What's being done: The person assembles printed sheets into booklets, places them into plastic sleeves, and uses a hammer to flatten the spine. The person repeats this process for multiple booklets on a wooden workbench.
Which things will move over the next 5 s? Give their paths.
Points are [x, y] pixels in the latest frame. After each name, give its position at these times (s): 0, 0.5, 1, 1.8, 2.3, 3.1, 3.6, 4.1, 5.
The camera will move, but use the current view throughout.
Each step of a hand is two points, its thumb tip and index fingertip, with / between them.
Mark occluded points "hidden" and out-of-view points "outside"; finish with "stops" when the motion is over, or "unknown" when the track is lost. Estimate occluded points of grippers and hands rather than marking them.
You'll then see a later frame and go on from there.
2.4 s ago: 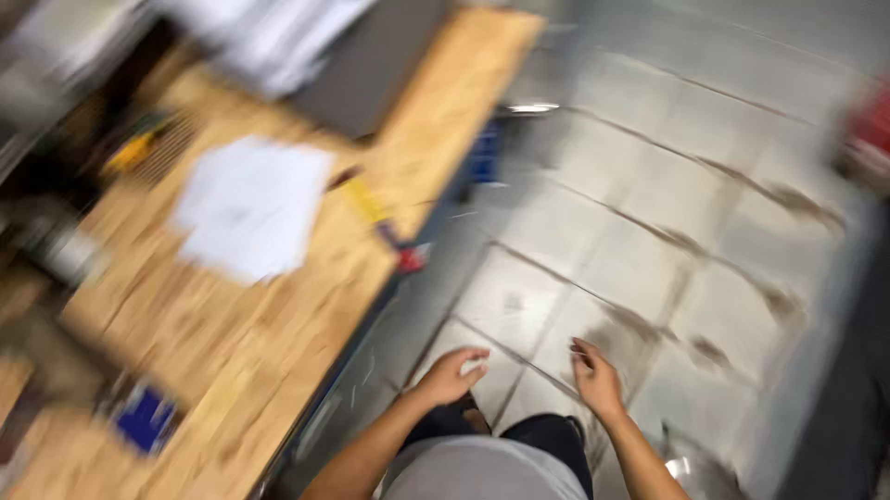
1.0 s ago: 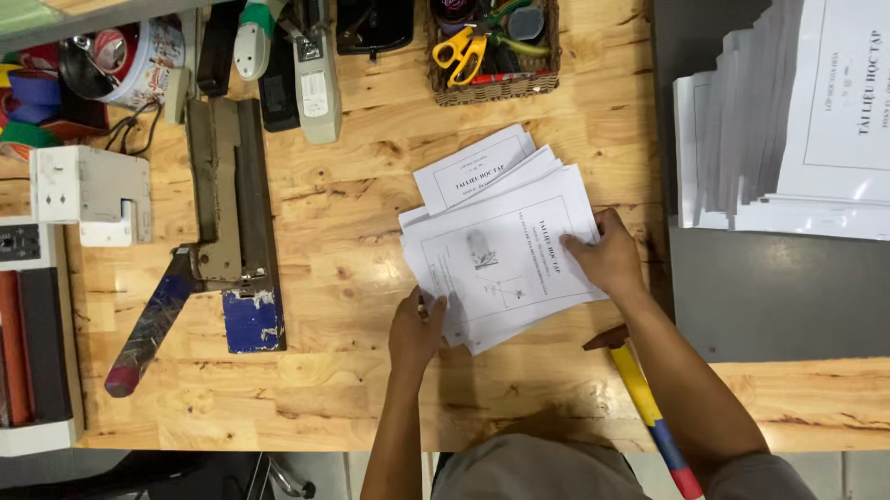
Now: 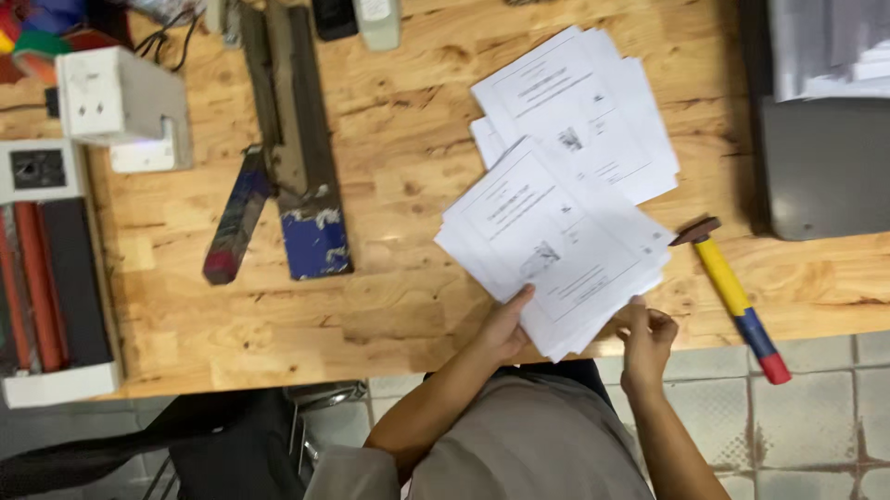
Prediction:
stack of printed sheets (booklet): [553, 247] [489, 289] [450, 271] [387, 318] [327, 349] [324, 346] [376, 363] [405, 294] [326, 323]
left hand: [530, 288]/[541, 287] [442, 273]/[419, 230] [414, 280]/[390, 240] [458, 349]/[378, 275] [461, 350]/[377, 273] [460, 346]/[375, 276] [439, 345]/[352, 282] [413, 290]/[351, 241] [457, 316]/[344, 262]
right hand: [626, 294]/[639, 296] [562, 300]/[575, 289] [540, 298]/[580, 277] [431, 327]/[424, 248] [406, 343]/[393, 251] [401, 341]/[412, 240] [436, 273]/[432, 254] [477, 275]/[521, 243] [273, 366]/[215, 222]

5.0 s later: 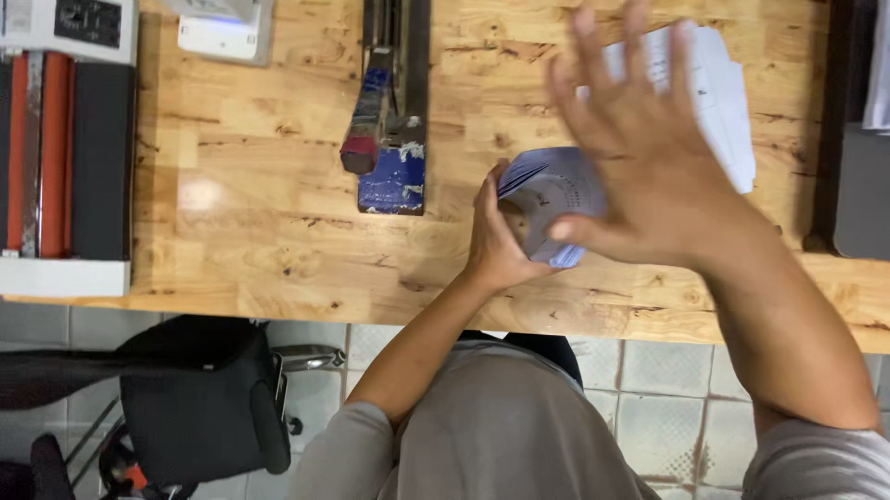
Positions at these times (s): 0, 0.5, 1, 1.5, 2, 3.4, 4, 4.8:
stack of printed sheets (booklet): [549, 201] [558, 234] [559, 217] [558, 205] [514, 218] [532, 220] [539, 235] [563, 215]
left hand: [566, 260]/[482, 174] [556, 276]/[479, 185] [489, 212]/[481, 193] [523, 273]/[463, 187] [528, 271]/[472, 189] [546, 286]/[480, 195] [540, 296]/[478, 202] [521, 220]/[498, 189]
right hand: [514, 225]/[521, 44] [558, 184]/[543, 165] [617, 251]/[633, 236] [556, 270]/[597, 238] [504, 270]/[511, 174] [508, 243]/[538, 134] [535, 206]/[522, 156] [593, 240]/[611, 222]

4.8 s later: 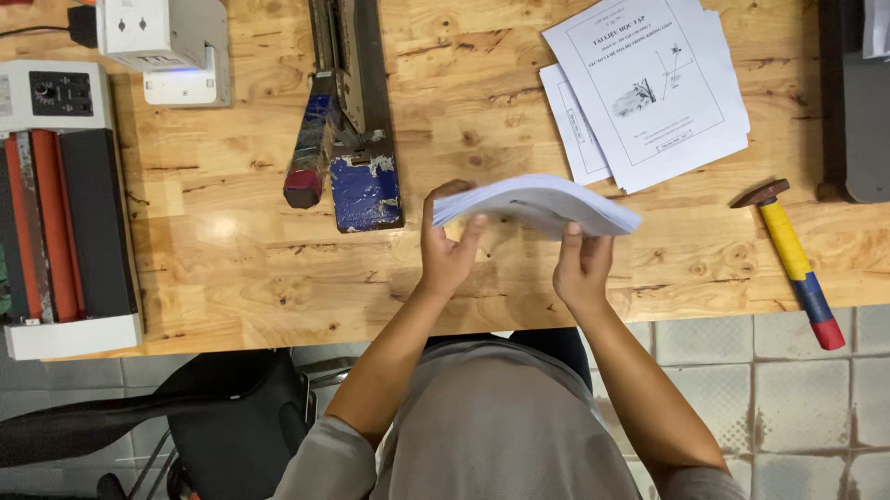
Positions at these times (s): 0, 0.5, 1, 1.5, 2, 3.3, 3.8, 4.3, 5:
stack of printed sheets (booklet): [535, 206] [511, 220] [487, 204] [508, 221] [533, 240] [530, 234] [531, 239] [518, 245] [517, 237]
clear plastic cover sheet: hidden hidden hidden hidden hidden hidden hidden outside [515, 231]
left hand: [488, 219]/[462, 190] [525, 251]/[442, 205] [525, 258]/[444, 213] [482, 268]/[500, 207] [476, 229]/[468, 213] [471, 233]/[465, 219] [469, 234]/[463, 218] [460, 248]/[454, 239] [460, 259]/[458, 248]
right hand: [573, 226]/[591, 203] [599, 215]/[620, 156] [545, 307]/[630, 168] [532, 255]/[529, 232] [494, 176]/[475, 110] unknown

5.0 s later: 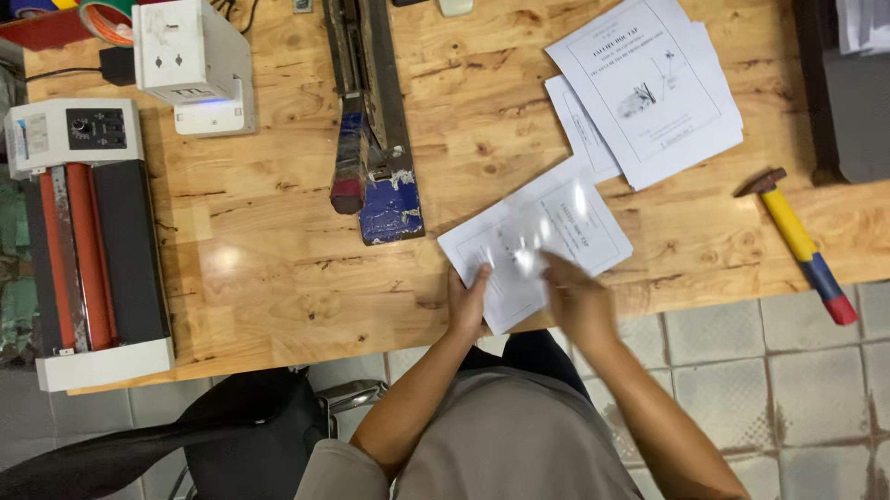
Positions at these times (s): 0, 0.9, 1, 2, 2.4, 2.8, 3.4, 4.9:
stack of printed sheets (booklet): [535, 246] [525, 299] [547, 292] [553, 285] [483, 291] [391, 265] [378, 262] [374, 285]
clear plastic cover sheet: [535, 239] [528, 302] [552, 296] [553, 285] [484, 295] [392, 270] [379, 267] [375, 289]
left hand: [482, 270]/[478, 260] [465, 332]/[447, 310] [485, 312]/[471, 293] [501, 277]/[489, 263] [407, 329]/[393, 311] [335, 293]/[316, 281] [372, 350]/[299, 298] [329, 305]/[313, 287]
right hand: [548, 276]/[545, 256] [674, 252]/[665, 241] [670, 246]/[665, 237] [602, 274]/[620, 234] [559, 281]/[558, 267] [461, 277]/[467, 268] [427, 317]/[439, 280] [401, 297]/[405, 287]

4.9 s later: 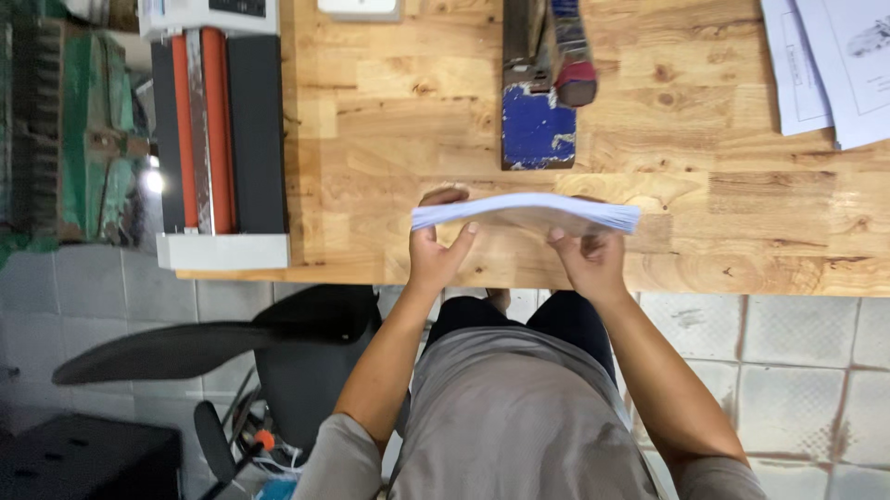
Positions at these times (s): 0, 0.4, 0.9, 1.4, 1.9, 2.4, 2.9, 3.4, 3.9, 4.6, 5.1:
stack of printed sheets (booklet): [526, 212] [500, 230] [546, 233] [524, 195] [515, 188] stops
clear plastic cover sheet: [526, 217] [499, 233] [546, 236] [524, 198] [514, 190] stops
left hand: [471, 228]/[458, 204] [517, 286]/[516, 240] [475, 241]/[484, 220] [445, 211]/[430, 190] [445, 208]/[428, 194] [446, 205]/[404, 167] [437, 211]/[431, 187] [429, 208]/[425, 191] [430, 205]/[425, 191] stops
right hand: [553, 230]/[557, 220] [542, 248]/[542, 230] [598, 246]/[599, 222] [607, 209]/[619, 185] [604, 195]/[637, 158] [605, 195]/[638, 158] [611, 194]/[608, 178] [607, 195]/[623, 160] [607, 197]/[634, 160] [606, 198]/[607, 187] [617, 195]/[619, 184]

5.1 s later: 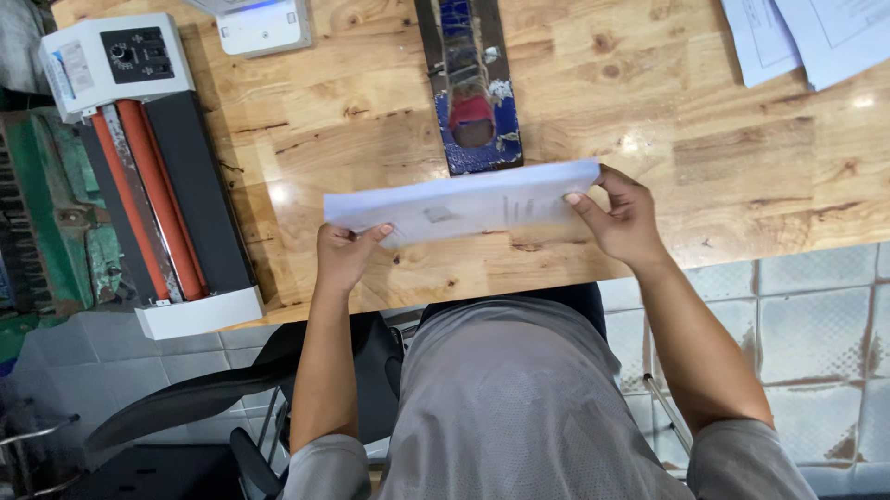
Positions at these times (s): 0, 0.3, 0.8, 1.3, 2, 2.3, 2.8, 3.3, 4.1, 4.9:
stack of printed sheets (booklet): [462, 204] [459, 173] [455, 150] [449, 147] [446, 147] [453, 149] [440, 145] [457, 152] [530, 130] [628, 102]
clear plastic cover sheet: [462, 207] [459, 173] [455, 150] [449, 147] [446, 147] [453, 149] [440, 145] [457, 152] [530, 130] [619, 105]
heavy-duty stapler with blue base: [470, 81] [470, 81] [470, 81] [470, 81] [470, 81] [470, 81] outside [463, 15] stops
left hand: [388, 227]/[383, 214] [393, 179]/[394, 177] [388, 158]/[387, 162] [383, 162]/[382, 164] [381, 157]/[380, 159] [388, 156]/[386, 161] [382, 145]/[381, 150] [397, 156]/[398, 154] [444, 70]/[417, 58] [590, 300]/[584, 293]
right hand: [568, 197]/[569, 183] [543, 140]/[545, 148] [545, 113]/[544, 114] [530, 109]/[530, 111] [528, 112]/[527, 113] [535, 100]/[543, 111] [392, 112]/[415, 22] [538, 93]/[544, 89] [597, 66]/[589, 70] [687, 96]/[678, 85]

